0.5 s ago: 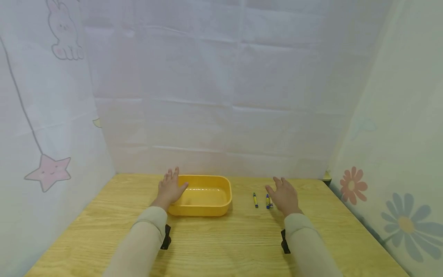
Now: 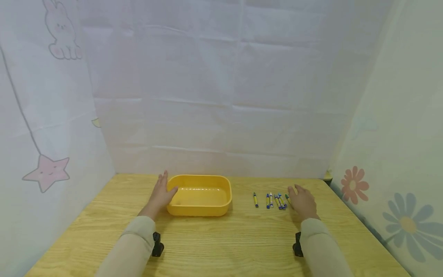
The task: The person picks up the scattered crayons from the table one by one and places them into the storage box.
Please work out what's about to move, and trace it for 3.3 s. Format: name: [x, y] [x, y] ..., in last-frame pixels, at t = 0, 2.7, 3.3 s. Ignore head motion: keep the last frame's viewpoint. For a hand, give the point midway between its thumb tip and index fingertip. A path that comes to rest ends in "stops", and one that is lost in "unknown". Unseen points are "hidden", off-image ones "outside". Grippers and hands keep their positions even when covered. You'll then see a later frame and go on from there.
dark-tipped crayon with yellow wrapper: hidden [284, 179] [219, 172]
left hand: [174, 179] [174, 190] [177, 191]
right hand: [298, 187] [291, 183] [225, 177]

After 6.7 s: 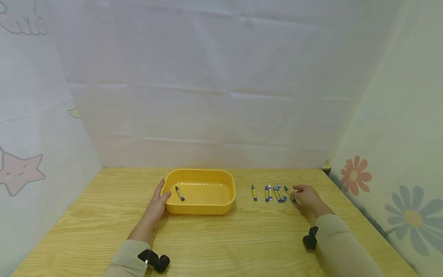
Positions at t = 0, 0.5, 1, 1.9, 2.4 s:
green crayon with yellow wrapper: [290, 194] [290, 194] [290, 184] [241, 163] [215, 167]
right hand: [298, 191] [296, 196] [297, 187] [246, 165] [219, 170]

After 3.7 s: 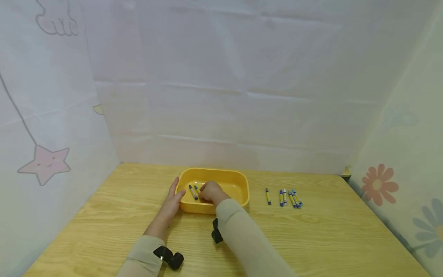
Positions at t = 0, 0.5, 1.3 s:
right hand: [204, 196] [204, 194] [227, 174]

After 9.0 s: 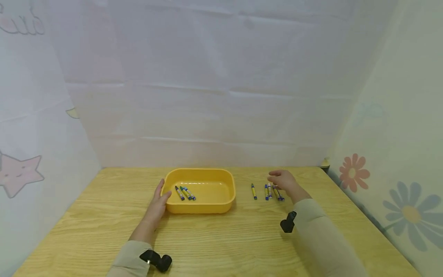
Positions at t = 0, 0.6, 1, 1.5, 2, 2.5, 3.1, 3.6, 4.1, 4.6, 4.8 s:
gray crayon with yellow wrapper: [280, 194] [280, 194] [280, 194] [282, 193] [282, 189] [263, 174] [229, 168] [205, 176] [198, 187] [194, 192] [194, 193]
right hand: [274, 177] [285, 189] [287, 192] [289, 194] [287, 188] [266, 171] [232, 166] [208, 177] [200, 187] [197, 193] [197, 193]

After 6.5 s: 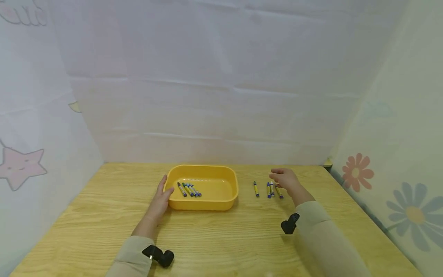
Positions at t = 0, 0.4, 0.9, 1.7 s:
right hand: [275, 173] [284, 184] [286, 188] [286, 191]

